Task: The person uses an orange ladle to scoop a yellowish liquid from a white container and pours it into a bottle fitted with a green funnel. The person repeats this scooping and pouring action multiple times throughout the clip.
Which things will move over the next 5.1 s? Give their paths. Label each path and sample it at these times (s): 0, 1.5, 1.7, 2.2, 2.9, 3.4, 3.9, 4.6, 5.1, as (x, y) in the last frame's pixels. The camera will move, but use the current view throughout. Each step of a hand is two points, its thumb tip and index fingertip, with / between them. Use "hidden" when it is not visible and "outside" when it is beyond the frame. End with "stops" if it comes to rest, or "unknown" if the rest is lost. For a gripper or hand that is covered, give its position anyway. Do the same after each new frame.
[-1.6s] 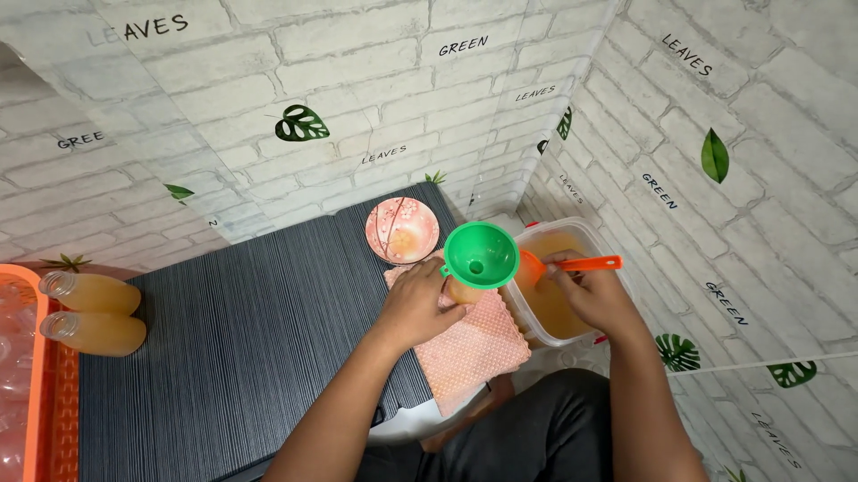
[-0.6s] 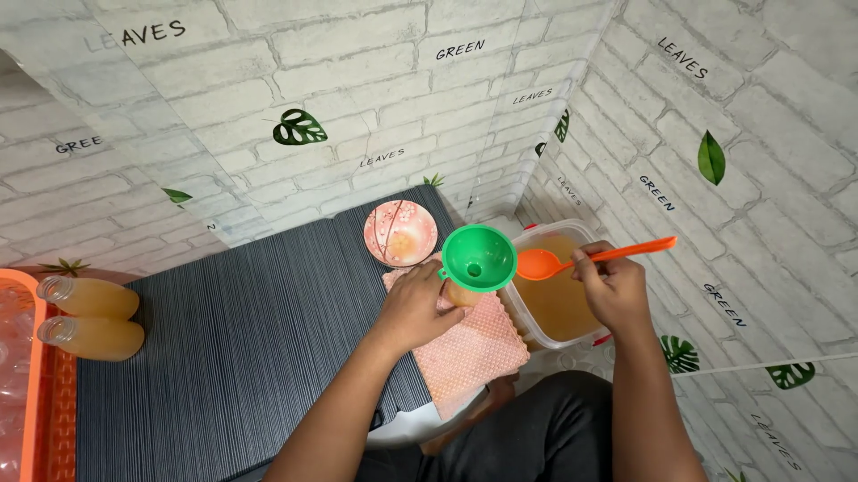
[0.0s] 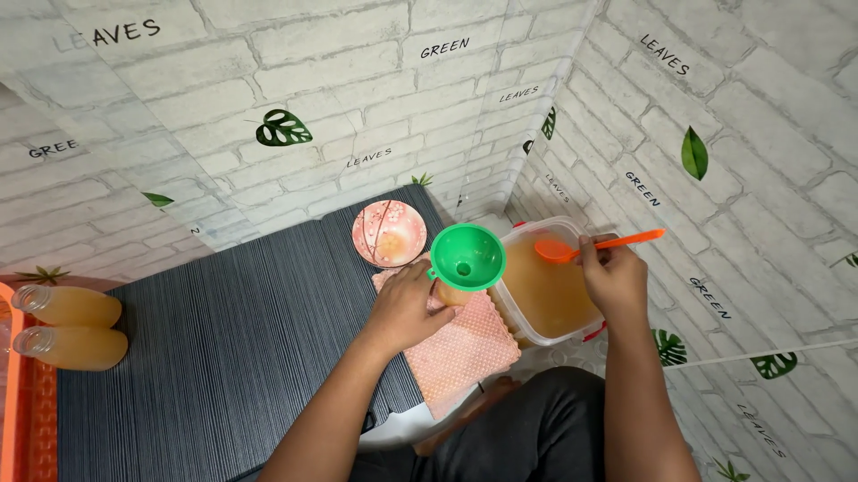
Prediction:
orange plastic ladle: (590, 246) (579, 253) (578, 255) (605, 253) (541, 276) (540, 281) (616, 248) (580, 256) (547, 267)
right hand: (589, 240)/(585, 248) (579, 251)/(571, 250) (576, 251)/(566, 251) (608, 249)/(601, 246) (542, 284)/(539, 275) (545, 292)/(537, 290) (616, 242)/(609, 248) (563, 257)/(566, 256) (532, 272)/(527, 267)

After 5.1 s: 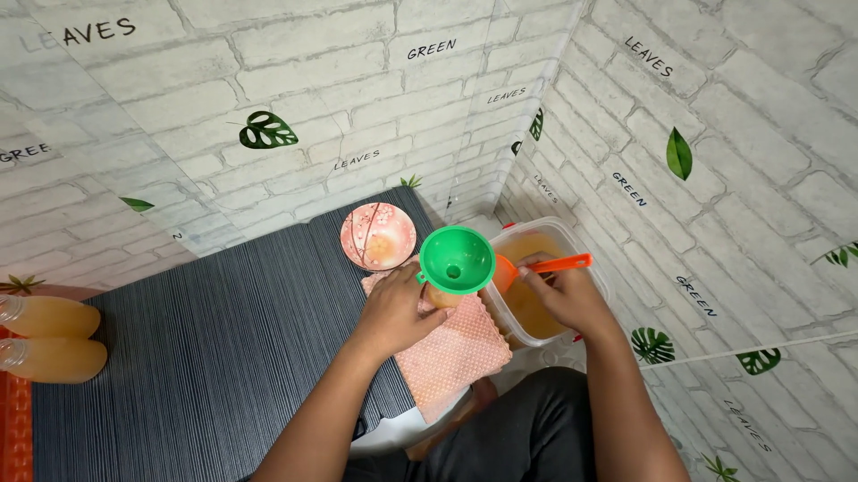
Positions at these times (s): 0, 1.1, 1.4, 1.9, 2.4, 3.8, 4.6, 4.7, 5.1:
orange plastic ladle: (536, 266) (574, 248) (575, 249) (546, 267) (550, 262) (562, 251) (549, 264) (551, 262) (568, 252)
right hand: (521, 271)/(516, 267) (570, 245)/(566, 249) (573, 245)/(569, 250) (528, 272)/(525, 268) (538, 262)/(533, 263) (556, 249)/(557, 251) (540, 267)/(534, 262) (550, 263)/(543, 257) (567, 253)/(560, 250)

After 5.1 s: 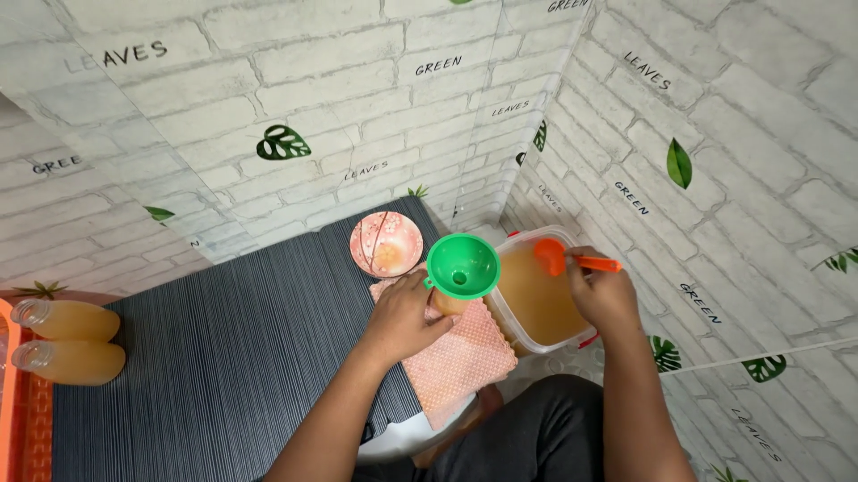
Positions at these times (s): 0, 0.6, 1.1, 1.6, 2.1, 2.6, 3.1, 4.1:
orange plastic ladle: (574, 260) (538, 271) (550, 269) (581, 262) (584, 270) (542, 281) (567, 280) (579, 261)
right hand: (572, 262)/(566, 258) (528, 276)/(522, 271) (541, 269)/(536, 268) (582, 255)/(574, 258) (594, 272)/(587, 264) (547, 290)/(541, 283) (580, 299)/(574, 287) (576, 255)/(574, 259)

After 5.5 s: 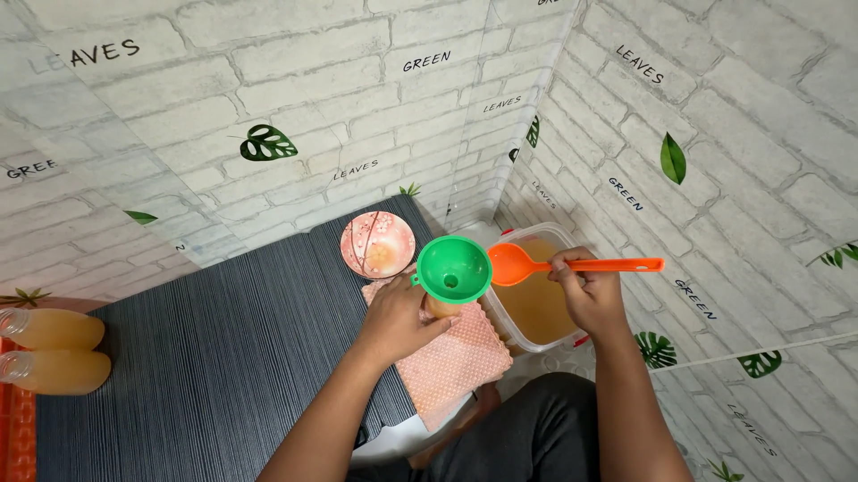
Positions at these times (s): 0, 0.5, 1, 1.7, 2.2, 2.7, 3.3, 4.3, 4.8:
orange plastic ladle: (563, 266) (563, 262) (569, 260) (541, 283) (523, 289) (575, 271) (576, 263) (536, 275) (552, 273)
right hand: (559, 261)/(551, 264) (562, 257)/(552, 261) (570, 258)/(563, 256) (541, 287)/(537, 280) (530, 301)/(520, 295) (585, 283)/(579, 273) (568, 257)/(569, 267) (524, 277)/(519, 272) (546, 271)/(537, 269)

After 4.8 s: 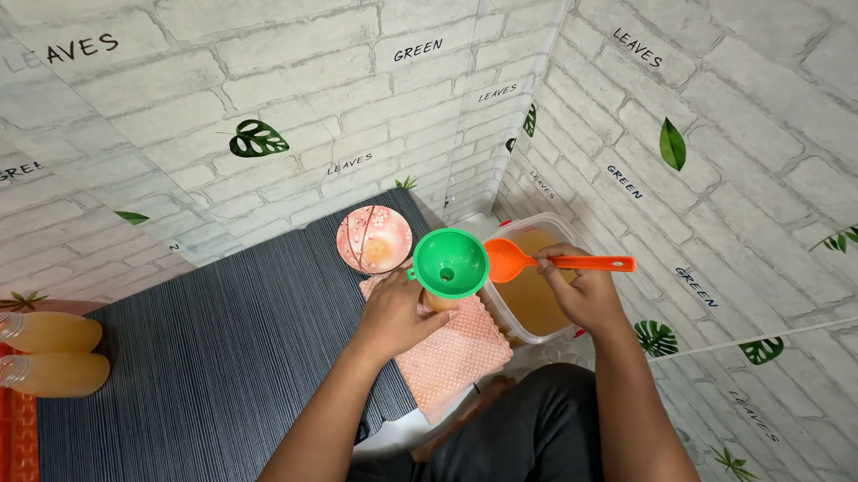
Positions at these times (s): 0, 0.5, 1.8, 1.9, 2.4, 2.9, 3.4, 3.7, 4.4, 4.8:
orange plastic ladle: (550, 262) (558, 257) (590, 254) (593, 256) (530, 281) (525, 286) (528, 299) (599, 260) (577, 251) (575, 250)
right hand: (544, 261)/(535, 259) (557, 255)/(548, 252) (594, 249)/(586, 244) (599, 251)/(589, 244) (533, 287)/(528, 276) (530, 294)/(525, 287) (536, 312)/(530, 309) (612, 267)/(605, 255) (573, 240)/(570, 258) (572, 242)/(571, 254)

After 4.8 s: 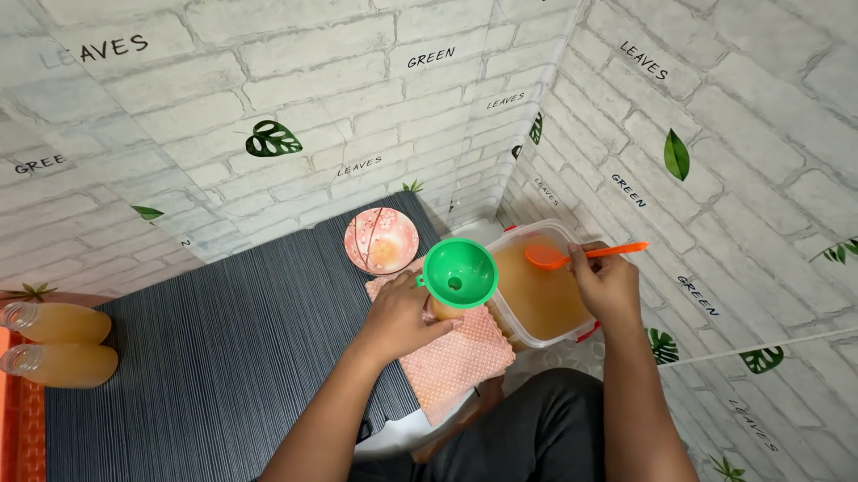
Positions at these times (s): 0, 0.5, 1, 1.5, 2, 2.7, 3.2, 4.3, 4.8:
orange plastic ladle: (579, 256) (576, 272) (557, 293) (563, 289) (573, 287) (543, 272) (518, 289) (586, 261) (564, 264)
left hand: (452, 325)/(442, 285) (454, 328)/(445, 285) (456, 327)/(446, 283) (450, 327)/(439, 290) (452, 319)/(438, 287) (446, 320)/(437, 281) (441, 322)/(433, 276) (437, 321)/(426, 295) (443, 323)/(434, 282)
right hand: (577, 247)/(575, 259) (570, 267)/(569, 276) (552, 292)/(549, 291) (562, 287)/(558, 284) (570, 281)/(566, 278) (542, 273)/(537, 266) (521, 297)/(515, 292) (590, 257)/(582, 256) (560, 252)/(555, 265)

